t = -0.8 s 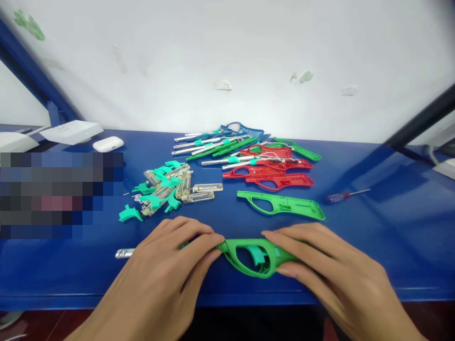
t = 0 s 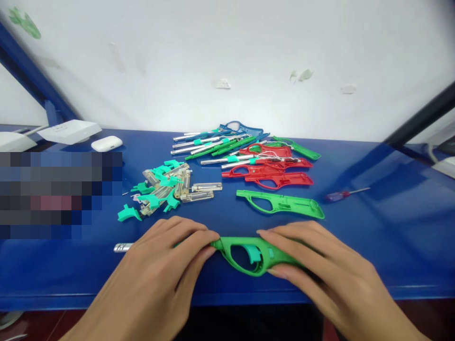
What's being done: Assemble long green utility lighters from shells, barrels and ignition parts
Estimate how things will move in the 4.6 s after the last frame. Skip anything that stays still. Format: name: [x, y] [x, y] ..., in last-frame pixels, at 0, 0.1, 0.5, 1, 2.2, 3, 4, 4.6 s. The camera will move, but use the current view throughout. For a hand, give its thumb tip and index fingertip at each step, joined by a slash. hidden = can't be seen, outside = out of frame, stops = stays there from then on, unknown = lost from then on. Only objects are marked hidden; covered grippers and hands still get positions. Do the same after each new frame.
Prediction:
left hand: [204, 243]/[221, 243] [204, 242]/[221, 242] [201, 243]/[221, 243] [205, 243]/[223, 239] [204, 241]/[221, 239] [205, 241]/[220, 242] [197, 243]/[222, 241] [194, 247]/[227, 242]
right hand: [276, 267]/[261, 239] [272, 272]/[260, 238] [274, 271]/[258, 239] [270, 270]/[256, 239] [265, 261]/[254, 235] [265, 262]/[254, 235] [268, 260]/[257, 237] [272, 262]/[263, 239]

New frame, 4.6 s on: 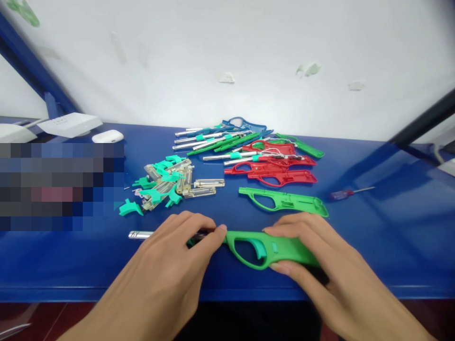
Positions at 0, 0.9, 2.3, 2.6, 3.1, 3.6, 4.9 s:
green utility lighter with metal barrel: [240, 246] [242, 247] [243, 248] [244, 250] [245, 249] [249, 263] [253, 267]
green lighter cover shell: [276, 248] [280, 255] [285, 257] [288, 256] [285, 260] [282, 273] [277, 279]
left hand: [197, 242]/[230, 238] [207, 244]/[232, 235] [201, 243]/[232, 236] [193, 242]/[231, 233] [196, 249]/[233, 245] [241, 266]/[254, 248] [230, 262]/[249, 256]
right hand: [275, 259]/[266, 236] [289, 267]/[268, 237] [294, 268]/[274, 238] [303, 262]/[276, 238] [294, 265]/[282, 242] [302, 272]/[280, 258] [292, 270]/[270, 263]

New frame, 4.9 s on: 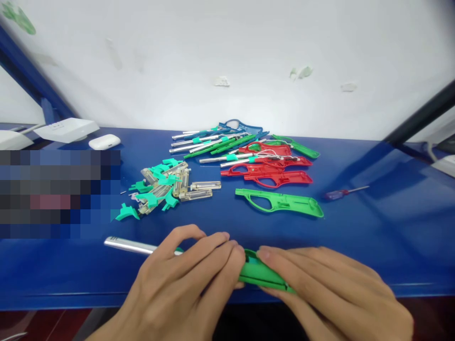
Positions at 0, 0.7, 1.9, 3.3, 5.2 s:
green utility lighter with metal barrel: [247, 269] [250, 272] [252, 279] [243, 254] [256, 274]
green lighter cover shell: [270, 280] [266, 280] [260, 282] [272, 267] [276, 282]
left hand: [223, 265]/[244, 258] [235, 268]/[247, 262] [230, 276]/[245, 263] [207, 267]/[233, 266] [203, 274]/[249, 272]
right hand: [285, 272]/[264, 265] [274, 275]/[260, 267] [283, 287]/[254, 271] [281, 263]/[269, 247] [290, 282]/[262, 255]

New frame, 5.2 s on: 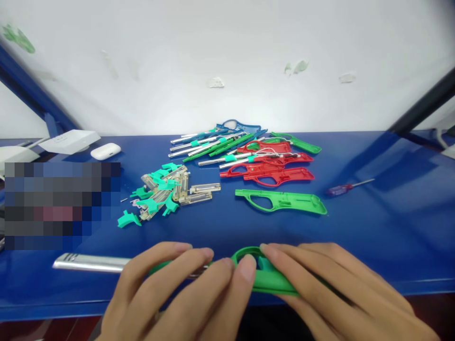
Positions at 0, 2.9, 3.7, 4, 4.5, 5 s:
green utility lighter with metal barrel: [257, 278] [245, 238] [230, 246] [234, 244] stops
green lighter cover shell: [277, 285] [301, 288] [278, 285] [280, 281] [285, 276] [283, 275]
left hand: [204, 280]/[249, 276] [253, 291]/[243, 222] [220, 254]/[216, 248] [219, 252]/[216, 242] [224, 237]/[224, 249] [231, 234]/[233, 258]
right hand: [292, 284]/[263, 257] [283, 241]/[258, 253] [254, 240]/[237, 273] [254, 233]/[238, 254] [254, 230]/[239, 249] [261, 230]/[241, 236]

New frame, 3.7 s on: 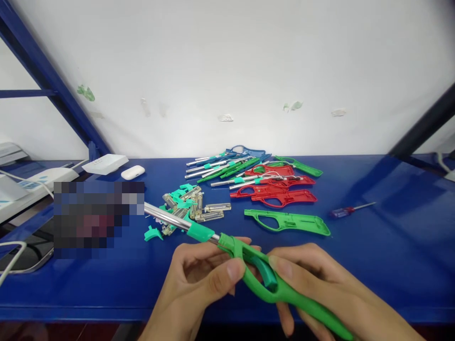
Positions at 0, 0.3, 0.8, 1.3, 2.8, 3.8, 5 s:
green utility lighter with metal barrel: [245, 258] [248, 258] [251, 258] [249, 256] [252, 255] [250, 259] [240, 266]
green lighter cover shell: [286, 292] [288, 291] [293, 288] [290, 286] [291, 284] [290, 295] [274, 279]
left hand: [239, 261]/[234, 259] [237, 262]/[232, 255] [241, 249]/[240, 261] [246, 246]/[247, 270] [248, 246]/[237, 288] [245, 259]/[246, 257] [251, 259]/[249, 250]
right hand: [265, 252]/[250, 287] [265, 247]/[250, 270] [265, 245]/[250, 266] [270, 244]/[252, 253] [273, 247]/[264, 260] [269, 258]/[259, 273] [258, 291]/[243, 278]

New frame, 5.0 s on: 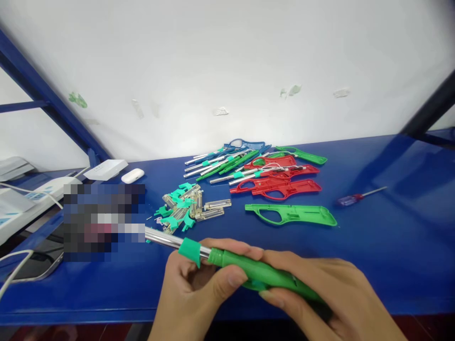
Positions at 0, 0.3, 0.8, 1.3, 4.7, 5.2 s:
green utility lighter with metal barrel: [238, 265] [233, 263] [240, 263] [246, 256] [243, 251] [271, 260]
green lighter cover shell: [274, 277] [272, 274] [276, 275] [296, 275] [283, 279] [310, 267]
left hand: [246, 259]/[245, 249] [229, 249]/[228, 248] [245, 251]/[237, 249] [242, 249]/[243, 238] [232, 240]/[227, 225] [249, 272]/[265, 246]
right hand: [259, 289]/[245, 275] [261, 280]/[253, 259] [265, 283]/[262, 281] [286, 240]/[294, 288] unknown

